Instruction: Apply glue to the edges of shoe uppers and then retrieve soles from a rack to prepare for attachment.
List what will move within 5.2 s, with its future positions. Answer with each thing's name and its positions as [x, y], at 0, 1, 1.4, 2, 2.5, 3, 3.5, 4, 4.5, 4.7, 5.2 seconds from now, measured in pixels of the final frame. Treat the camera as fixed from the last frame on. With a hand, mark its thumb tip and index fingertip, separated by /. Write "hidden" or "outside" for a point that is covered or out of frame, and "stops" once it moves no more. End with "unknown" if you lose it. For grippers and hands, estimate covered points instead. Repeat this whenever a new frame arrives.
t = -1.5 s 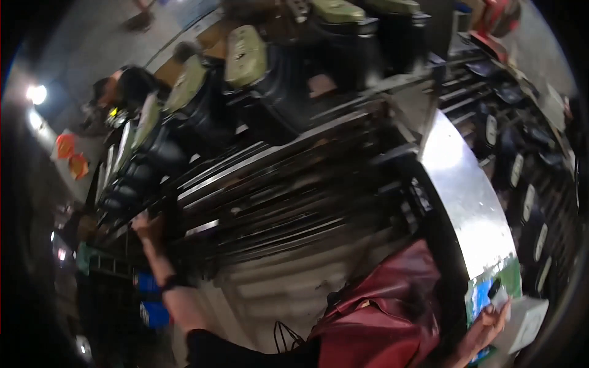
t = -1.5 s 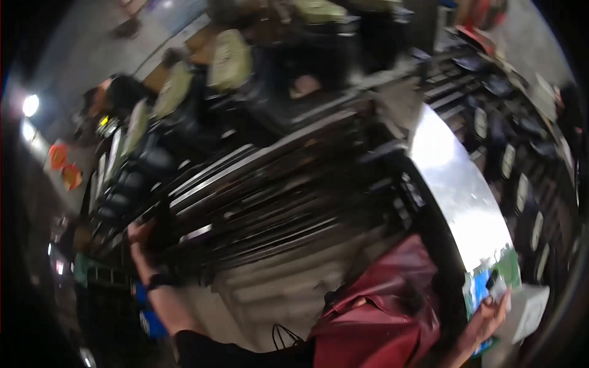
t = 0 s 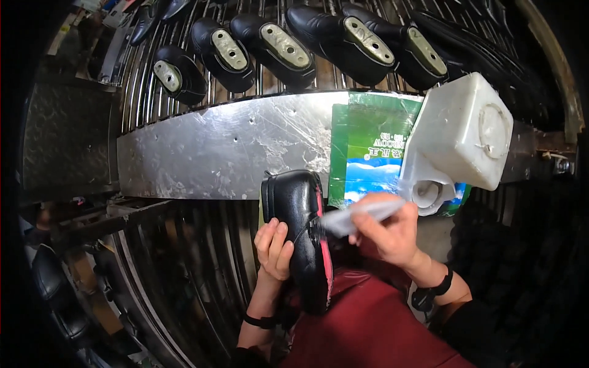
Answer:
white-handled glue brush: [359, 216] [384, 280] [396, 330] [397, 192] [437, 209] [428, 235] [388, 324] [406, 345] [441, 169] [366, 340] [367, 185]
black shoe upper on a last: [298, 235] [309, 237] [315, 229] [286, 143] [314, 221] [325, 243] [316, 227] [309, 222] [297, 192] [292, 220] [155, 110]
left hand: [290, 246]/[287, 240] [300, 233]/[292, 220] [299, 219]/[285, 189] [286, 196]/[276, 138] [300, 259]/[290, 214] [307, 280]/[309, 235] [285, 247]/[304, 220] [258, 226]/[292, 207] [275, 204]/[289, 198] [260, 250]/[279, 219] [138, 103]/[139, 112]
right hand: [355, 214]/[351, 209] [383, 292]/[377, 286] [388, 335]/[389, 330] [393, 206]/[389, 187] [442, 205]/[437, 200] [437, 227]/[427, 231] [376, 326]/[383, 317] [395, 349]/[390, 346] [431, 177]/[425, 160] [362, 340]/[356, 338] [373, 186]/[367, 184]

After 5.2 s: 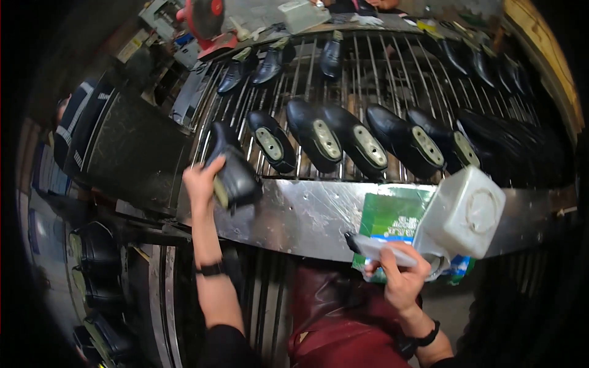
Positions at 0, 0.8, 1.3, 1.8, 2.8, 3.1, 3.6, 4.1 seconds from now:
white-handled glue brush: [379, 250] [427, 263] [446, 275] [450, 272] [435, 276] [411, 279] [371, 237] [370, 291]
black shoe upper on a last: [232, 167] [258, 154] stops
black shoe upper on a last: hidden hidden hidden [98, 273] [290, 249] [331, 289] [325, 287] [326, 287]
black shoe upper on a last: [315, 136] [322, 128] [306, 132] [345, 137] stops
left hand: [222, 159]/[219, 164] [334, 154]/[323, 121] [331, 161]/[320, 128] [73, 249]/[68, 240] [289, 286]/[284, 262] [317, 284]/[316, 281] [318, 286]/[317, 287] [319, 283]/[319, 281]
right hand: [383, 251]/[379, 250] [432, 265]/[427, 261] [458, 276]/[451, 273] [464, 269]/[457, 261] [434, 276]/[435, 272] [426, 272]/[420, 270] [369, 235]/[368, 234] [372, 291]/[371, 287]

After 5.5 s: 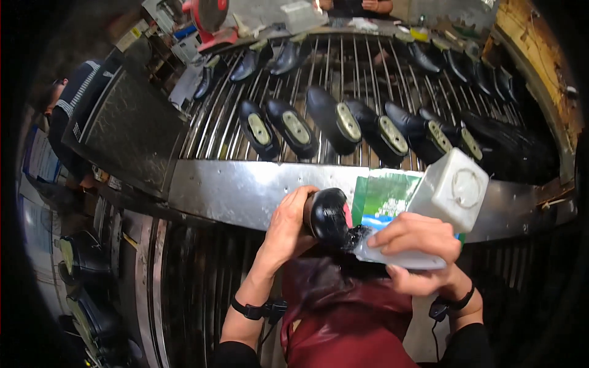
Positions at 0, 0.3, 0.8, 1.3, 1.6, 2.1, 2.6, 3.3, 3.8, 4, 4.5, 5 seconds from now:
white-handled glue brush: [396, 255] [414, 241] [430, 249] [411, 266] [374, 322] [377, 334] [415, 234] [394, 229] [399, 227] [416, 235] [435, 246] [424, 249]
black shoe upper on a last: [329, 219] [322, 176] [340, 259] [337, 268] [337, 258] [332, 251] [330, 233] [235, 140] [249, 128] stops
black shoe upper on a last: hidden hidden hidden hidden hidden hidden hidden hidden hidden hidden [87, 260] [312, 276]
left hand: [320, 227]/[320, 195] [314, 219]/[303, 180] [318, 278]/[321, 249] [313, 283]/[325, 257] [313, 264]/[327, 252] [306, 249]/[328, 246] [348, 263]/[345, 246] [220, 134]/[219, 139] [234, 125]/[211, 131] [111, 147]/[89, 151] [74, 265]/[79, 256] [280, 262]/[271, 249]
right hand: [390, 264]/[388, 249] [417, 242]/[415, 235] [437, 244]/[430, 246] [415, 262]/[410, 263] [367, 325]/[373, 316] [368, 336]/[373, 326] [410, 249]/[400, 227] [390, 234]/[397, 225] [409, 231]/[408, 223] [429, 233]/[419, 228] [436, 246]/[435, 241] [432, 248]/[428, 246]

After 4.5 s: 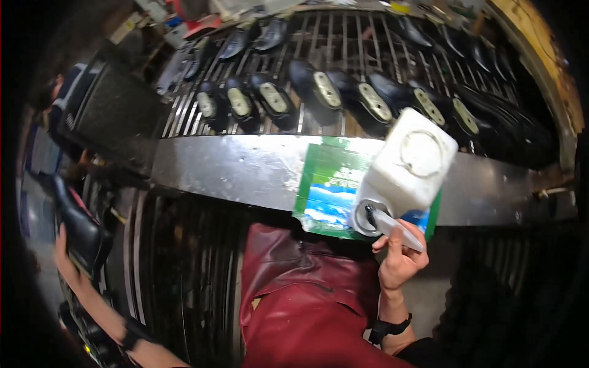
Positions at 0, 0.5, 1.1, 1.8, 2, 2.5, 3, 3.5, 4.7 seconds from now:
white-handled glue brush: [394, 228] [383, 231] [318, 195] [287, 322] [315, 263] [290, 266] [384, 221] [379, 223] [290, 303]
black shoe upper on a last: [78, 225] [248, 240] [274, 237] [274, 238] [276, 238] [274, 208] [263, 166] [288, 242] [267, 223]
left hand: [67, 229]/[73, 223] [223, 228]/[213, 214] [269, 240]/[267, 233] [270, 230]/[265, 214] [271, 226]/[266, 208] [273, 206]/[263, 168] [254, 206]/[251, 170] [263, 265]/[274, 232] [240, 212]/[263, 210]
right hand: [393, 228]/[394, 223] [391, 230]/[388, 228] [318, 189]/[319, 192] [290, 327]/[287, 312] [314, 272]/[312, 267] [290, 276]/[283, 259] [383, 221]/[382, 215] [399, 213]/[386, 215] [284, 310]/[277, 294]

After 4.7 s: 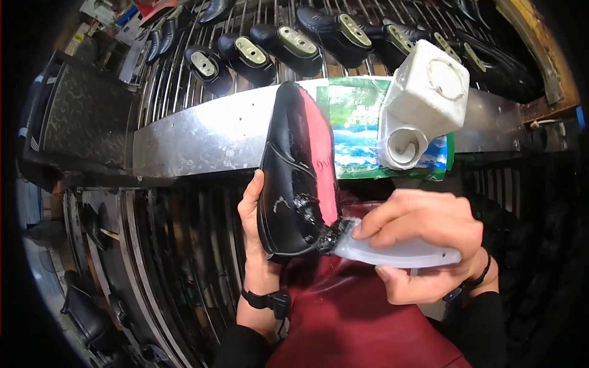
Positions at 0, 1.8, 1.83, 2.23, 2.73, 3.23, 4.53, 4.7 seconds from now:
white-handled glue brush: [394, 248] [405, 147] [407, 148] [422, 160] [399, 169] [336, 129] [384, 249] [395, 245]
black shoe upper on a last: [297, 173] [196, 67] stops
black shoe upper on a last: hidden [90, 322] [89, 314] [97, 295] [307, 199] [297, 199] [306, 195] [307, 185]
left hand: [256, 171]/[285, 161] [68, 300]/[64, 298] [72, 300]/[72, 299] [99, 313]/[90, 298] [294, 203]/[289, 199] [289, 202]/[289, 199] [288, 187]/[287, 162] [282, 177]/[282, 147]
right hand: [383, 263]/[379, 243] [427, 139]/[412, 141] [429, 141]/[414, 142] [417, 157]/[421, 152] [416, 155]/[405, 158] [330, 124]/[330, 127] [378, 258]/[375, 247] [386, 261]/[382, 240]

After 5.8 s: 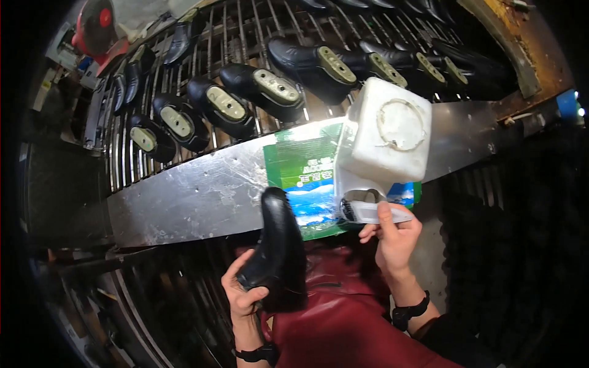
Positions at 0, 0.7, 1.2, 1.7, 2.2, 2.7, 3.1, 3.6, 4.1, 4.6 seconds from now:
white-handled glue brush: [375, 213] [332, 299] [321, 329] [322, 348] [326, 210] [269, 188] [313, 210] [299, 223] [387, 227] [373, 219]
black shoe upper on a last: [276, 253] [276, 261] [263, 250] [265, 247] [266, 232] [200, 263] [113, 161] [132, 153] stops
left hand: [267, 290]/[251, 252] [251, 280]/[261, 244] [233, 261]/[255, 238] [242, 261]/[254, 243] [290, 258]/[282, 239] [191, 283]/[188, 247] [114, 156]/[104, 166] [108, 236]/[95, 227] unknown
right hand: [384, 204]/[377, 206] [326, 303]/[327, 294] [314, 334]/[314, 324] [323, 349]/[300, 346] [307, 220]/[295, 204] [276, 191]/[271, 191] [321, 211]/[317, 208] [304, 221]/[293, 215] [389, 225]/[384, 218] [366, 218]/[370, 210]

